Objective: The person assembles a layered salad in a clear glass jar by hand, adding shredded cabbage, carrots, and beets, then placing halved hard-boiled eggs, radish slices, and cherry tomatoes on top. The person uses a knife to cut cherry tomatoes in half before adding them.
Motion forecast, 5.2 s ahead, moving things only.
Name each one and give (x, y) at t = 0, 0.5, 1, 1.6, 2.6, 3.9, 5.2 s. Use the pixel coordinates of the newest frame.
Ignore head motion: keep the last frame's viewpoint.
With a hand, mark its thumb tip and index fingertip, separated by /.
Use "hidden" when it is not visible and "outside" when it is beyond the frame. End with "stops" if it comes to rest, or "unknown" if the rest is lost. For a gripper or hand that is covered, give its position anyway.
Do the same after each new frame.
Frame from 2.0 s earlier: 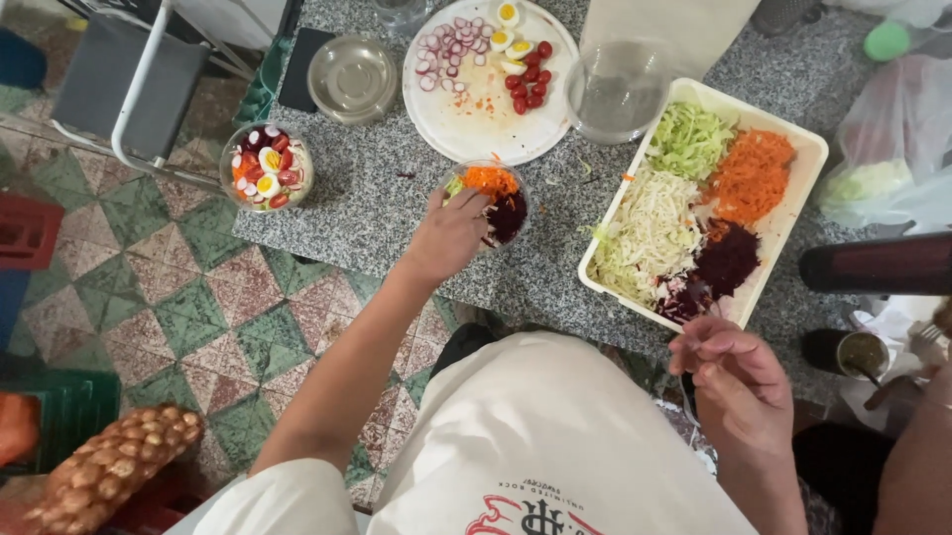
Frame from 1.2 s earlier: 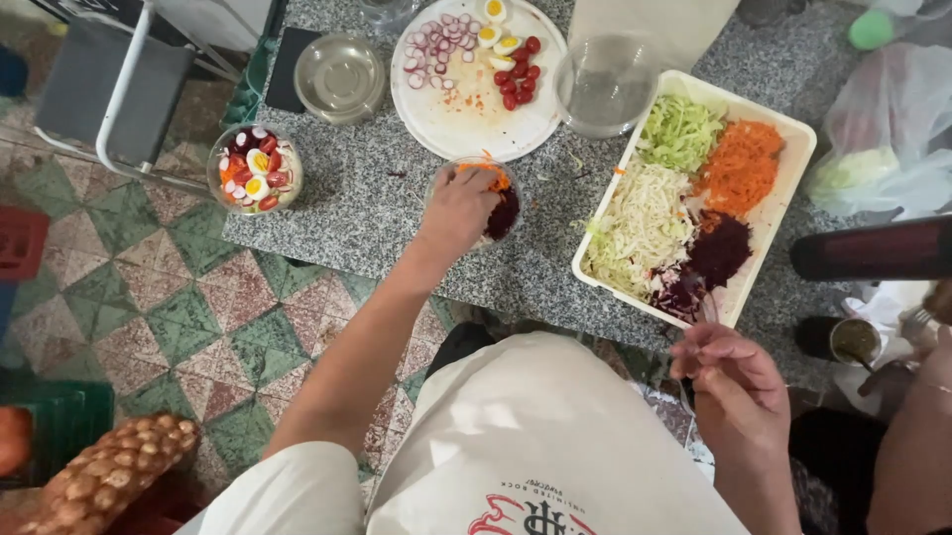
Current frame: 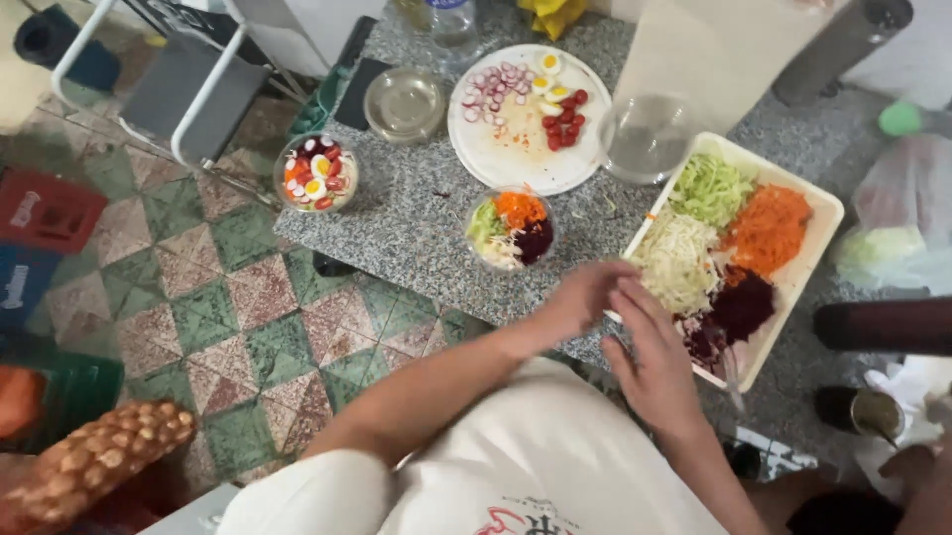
hard-boiled egg half: (550, 108) (550, 108) (550, 108) (550, 108) (553, 109) (509, 206) (509, 206)
hard-boiled egg half: (541, 85) (541, 85) (541, 85) (541, 85) (541, 85) (541, 85) (526, 110)
left hand: (624, 270)/(639, 263) (707, 277)/(724, 272) (518, 244)/(534, 235) (492, 110)/(499, 103) (547, 110)/(549, 98) (509, 174)/(526, 169) (527, 111)/(534, 101)
right hand: (608, 338)/(618, 295) (711, 315)/(745, 265) (700, 381)/(725, 346) (606, 351)/(626, 323) (568, 391)/(595, 368) (583, 381)/(596, 356) (576, 408)/(592, 386)

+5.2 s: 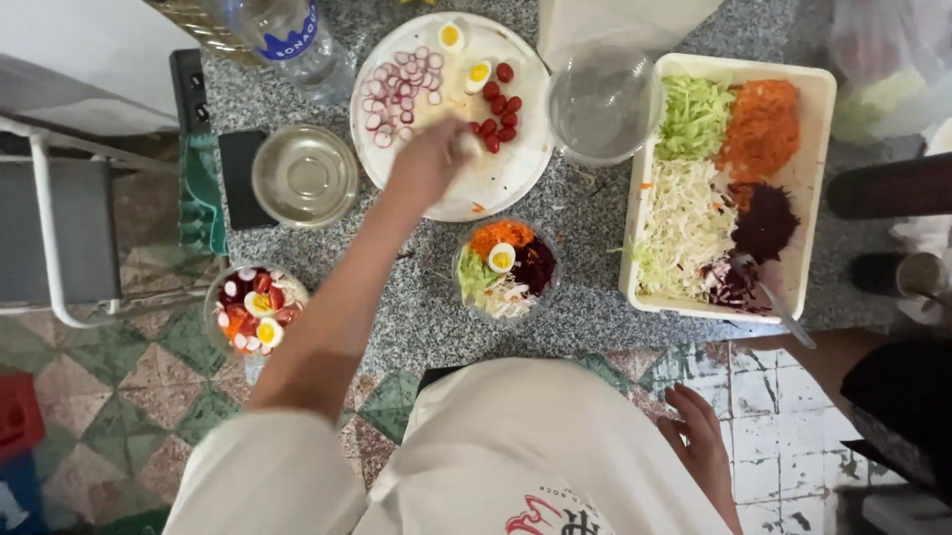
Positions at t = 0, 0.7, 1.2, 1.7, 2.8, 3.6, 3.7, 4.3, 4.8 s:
hard-boiled egg half: (466, 144) (498, 288) stops
handful of radish slices: (419, 70) (419, 70) (419, 70) (419, 70) (424, 69) (495, 199) (495, 208) (504, 267) (505, 255)
left hand: (474, 156)/(473, 135) (496, 294)/(502, 288) (494, 304)/(499, 305) (468, 152)/(475, 122) (419, 84)/(432, 67) (498, 212)/(508, 198) (499, 224)/(508, 207) (481, 281)/(491, 259) (473, 253)/(488, 233)
right hand: (663, 425)/(667, 394) (669, 382)/(663, 352) (660, 383)/(655, 352) (655, 403)/(655, 373) (643, 413)/(642, 382) (499, 214)/(497, 194) (499, 222)/(496, 207) (516, 283)/(514, 259) (529, 241)/(525, 234)

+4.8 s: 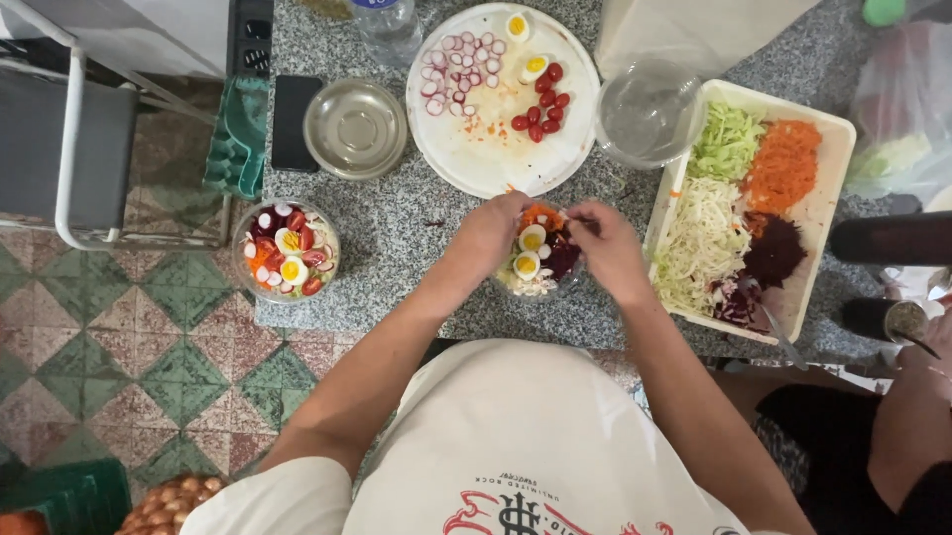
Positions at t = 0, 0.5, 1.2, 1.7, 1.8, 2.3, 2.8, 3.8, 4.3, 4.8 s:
handful of radish slices: (541, 238) (533, 251) (543, 272) (533, 263) stops
handful of radish slices: (478, 48) (478, 48) (478, 48) (478, 48) (478, 48) (495, 36) (487, 39) (562, 227) (544, 244) (511, 215)
left hand: (521, 225)/(537, 210) (506, 259)/(511, 244) (550, 284)/(551, 252) (467, 128)/(470, 103) (468, 90)/(470, 55) (495, 71)/(513, 48) (477, 60)/(489, 57) (557, 234)/(567, 226) (527, 255)/(541, 237) (514, 230)/(524, 212)
right hand: (573, 224)/(568, 218) (580, 283)/(578, 270) (556, 281)/(554, 271) (611, 317)/(613, 302) (622, 337)/(619, 321) (645, 393)/(642, 380) (643, 349)/(642, 338) (566, 249)/(574, 230) (551, 261)/(550, 251) (573, 275)/(573, 257)

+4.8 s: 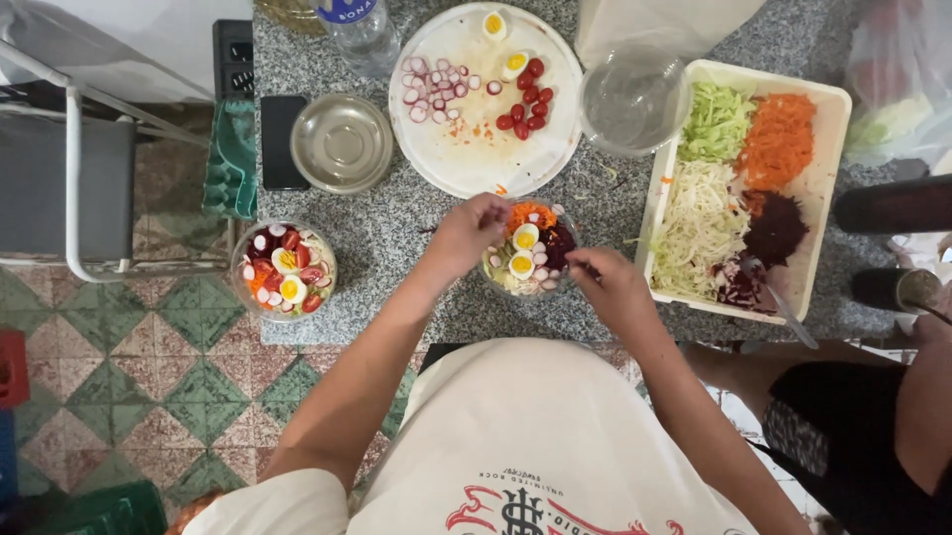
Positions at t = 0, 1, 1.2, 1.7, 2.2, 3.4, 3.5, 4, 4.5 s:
handful of radish slices: (498, 218) (530, 215) (534, 214) (540, 220) (533, 221) (491, 250) (504, 245) stops
left hand: (503, 233)/(513, 214) (521, 219)/(535, 212) (527, 220)/(529, 221) (533, 237)/(533, 236) (532, 238)/(536, 231) (480, 262)/(491, 256) (471, 255)/(485, 243) (489, 243)/(507, 225) (449, 214)/(459, 209)
right hand: (567, 273)/(566, 255) (564, 222)/(553, 212) (559, 234)/(546, 224) (570, 244)/(549, 228) (547, 265)/(546, 259) (607, 310)/(604, 297) (613, 320)/(613, 305) (629, 341)/(630, 326) (650, 362)/(644, 345)

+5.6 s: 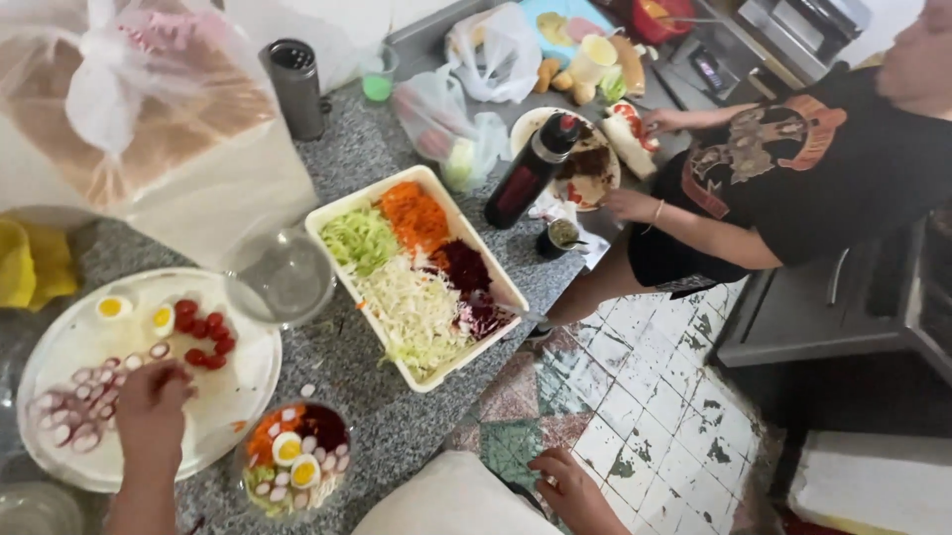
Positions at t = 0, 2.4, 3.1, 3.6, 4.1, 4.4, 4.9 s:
red cherry tomato: (195, 357) (228, 469) (150, 512) (201, 415) stops
kitchen knife: hidden hidden hidden (368, 383) (201, 422) (189, 425) (231, 410)
left hand: (182, 379)/(178, 369) (234, 467)/(220, 445) (178, 509)/(148, 502) (196, 433)/(193, 414) (203, 432)/(193, 418) stops

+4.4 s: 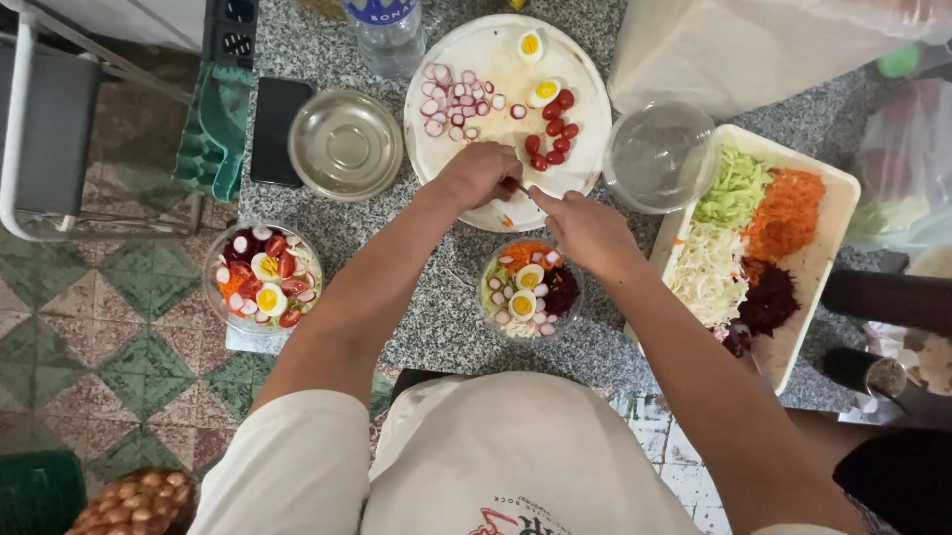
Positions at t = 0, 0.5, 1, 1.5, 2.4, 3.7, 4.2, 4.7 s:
red cherry tomato: (509, 184) (510, 185) (514, 183) (544, 256) (532, 266) (508, 270) stops
red cherry tomato: (538, 162) (538, 162) (538, 162) (538, 162) (538, 162) (519, 173) stops
kitchen knife: (535, 198) (557, 215) (568, 209) (568, 214) (568, 214) (585, 226) (554, 199) (554, 209)
left hand: (507, 200)/(513, 186) (509, 200)/(512, 188) (524, 198)/(531, 184) (539, 269)/(541, 253) (517, 294)/(523, 282) (516, 184)/(518, 179) (510, 186)/(518, 175) (510, 189)/(517, 181)
right hand: (551, 220)/(528, 188) (590, 244)/(560, 210) (580, 240)/(573, 208) (564, 255)/(560, 244) (558, 274)/(550, 258) (607, 254)/(593, 220) (571, 213)/(546, 182) (579, 237)/(553, 201)

